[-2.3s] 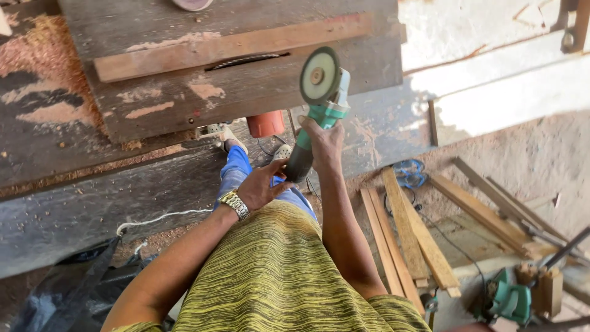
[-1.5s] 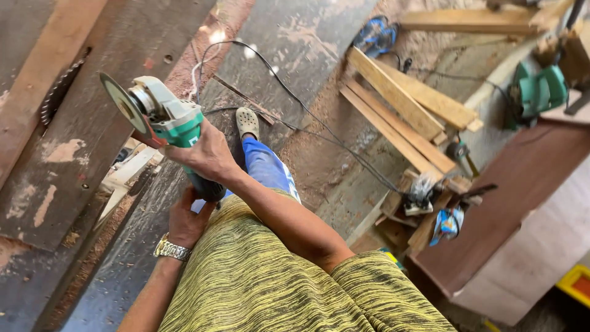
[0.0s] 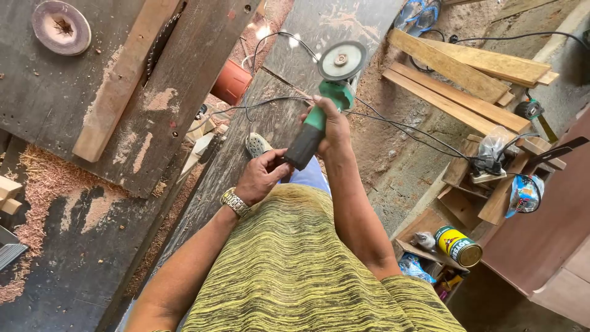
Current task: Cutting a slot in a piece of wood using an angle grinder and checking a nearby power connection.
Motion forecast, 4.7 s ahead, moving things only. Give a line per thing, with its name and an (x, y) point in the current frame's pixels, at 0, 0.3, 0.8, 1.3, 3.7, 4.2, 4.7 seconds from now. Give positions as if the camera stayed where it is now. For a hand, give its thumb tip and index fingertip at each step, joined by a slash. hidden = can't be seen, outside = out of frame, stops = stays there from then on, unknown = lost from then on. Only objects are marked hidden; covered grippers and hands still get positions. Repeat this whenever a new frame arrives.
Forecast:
green angle grinder: (328, 103) (330, 116) (333, 113) (319, 131) hidden hidden hidden
white power strip: (487, 174) (487, 174) (487, 174) (487, 174) (487, 174) (487, 174) (482, 103)
black plug with cord: hidden hidden hidden hidden (468, 159) (468, 159) (446, 145)
left hand: (289, 169)/(289, 151) (300, 172)/(296, 148) (300, 175)/(299, 148) (306, 178)/(301, 154) unknown
right hand: (317, 100)/(316, 101) (323, 105)/(320, 109) (324, 108)/(323, 112) (310, 130)/(308, 130) (403, 180)/(403, 180) (430, 164)/(431, 167) (419, 156)/(425, 158)

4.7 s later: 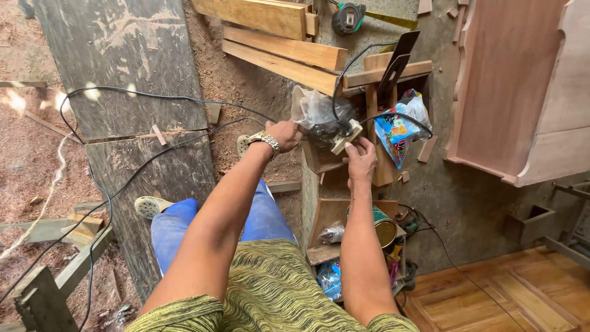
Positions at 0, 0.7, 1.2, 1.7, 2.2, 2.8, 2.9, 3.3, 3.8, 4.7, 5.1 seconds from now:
white power strip: (347, 137) (353, 115) (351, 116) (361, 124) (356, 118) (355, 119) (355, 119) (361, 128) (354, 128) (378, 185) hidden
black plug with cord: (364, 139) (323, 123) (326, 131) (291, 137) (339, 129) (344, 132) (344, 132) (343, 134) (337, 134) hidden hidden
left hand: (298, 132)/(300, 133) (310, 126)/(306, 123) (311, 141)/(308, 139) (283, 141)/(280, 141) (333, 137)/(330, 133) (339, 139)/(334, 137) (341, 140)/(339, 134) (336, 143)/(336, 137) (327, 141)/(325, 135) (173, 198)/(165, 188) (9, 305)/(14, 299)
right hand: (350, 143)/(362, 137) (342, 134)/(351, 127) (348, 132)/(350, 128) (366, 137)/(358, 136) (363, 133)/(357, 131) (360, 130)/(355, 128) (360, 131)/(355, 128) (347, 138)/(354, 134) (347, 144)/(358, 138) (262, 181)/(262, 164) (75, 224)/(76, 199)

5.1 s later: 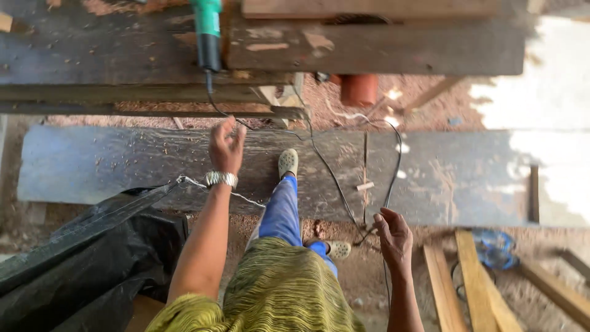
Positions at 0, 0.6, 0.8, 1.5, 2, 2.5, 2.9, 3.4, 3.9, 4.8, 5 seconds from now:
green angle grinder: (208, 23) (203, 34) (237, 61) (469, 170) (479, 183) (491, 182) (472, 169) (448, 154) (445, 132) (460, 127) (459, 128)
left hand: (245, 127)/(233, 118) (229, 74)/(215, 71) (256, 109)/(241, 94) (383, 223)/(424, 186) (403, 220)/(445, 201) (415, 233)/(443, 227) (396, 213)/(415, 215) (359, 177)/(370, 164) (345, 74)/(342, 66) (335, 66)/(331, 66) (336, 66)/(333, 67)
right hand: (378, 218)/(382, 210) (289, 128)/(301, 117) (264, 108)/(288, 91) (447, 173)/(435, 166) (467, 177)/(446, 169) (467, 177)/(459, 174) (449, 171)/(444, 170) (429, 153)/(440, 155) (414, 136)/(427, 134) (414, 139)/(430, 136) (411, 140)/(429, 137)

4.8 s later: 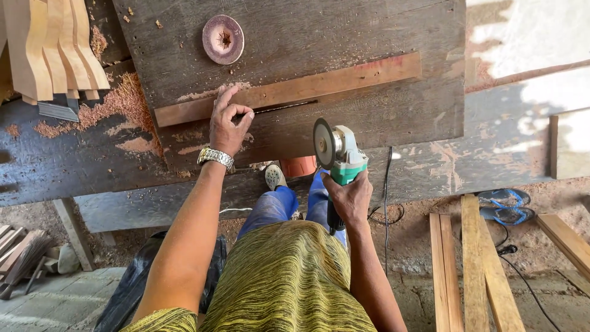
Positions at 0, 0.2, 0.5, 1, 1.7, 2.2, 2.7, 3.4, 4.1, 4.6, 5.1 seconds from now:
green angle grinder: (343, 168) (343, 169) (340, 168) (315, 168) (297, 153) (295, 149) stops
left hand: (251, 114)/(248, 115) (253, 114)/(250, 115) (252, 115)/(250, 116) (254, 121)/(252, 119) (260, 124)/(250, 122) (262, 126)/(249, 126) stops
right hand: (323, 174)/(347, 162) (321, 175)/(346, 163) (319, 175)/(339, 163) (293, 178)/(308, 166) (280, 165)/(296, 153) (279, 162)/(296, 148) stops

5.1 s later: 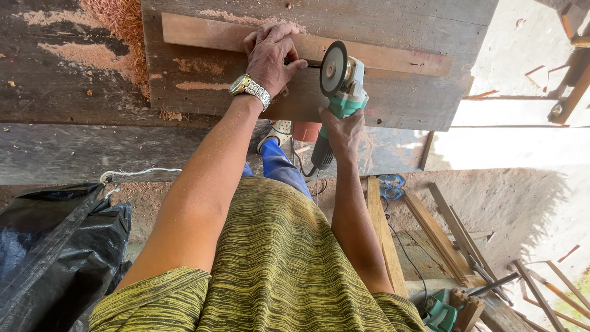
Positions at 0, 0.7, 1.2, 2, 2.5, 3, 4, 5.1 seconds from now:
left hand: (306, 68)/(292, 62) (305, 68)/(291, 63) (306, 68)/(291, 63) (305, 67)/(291, 63) (304, 67)/(290, 63) (304, 66)/(291, 61) (294, 55)/(282, 45) (301, 61)/(282, 56)
right hand: (323, 109)/(339, 101) (323, 109)/(338, 103) (323, 109)/(338, 103) (323, 109)/(340, 102) (324, 109)/(339, 101) (324, 108)/(341, 101) (332, 106)/(350, 96) (325, 109)/(341, 101)

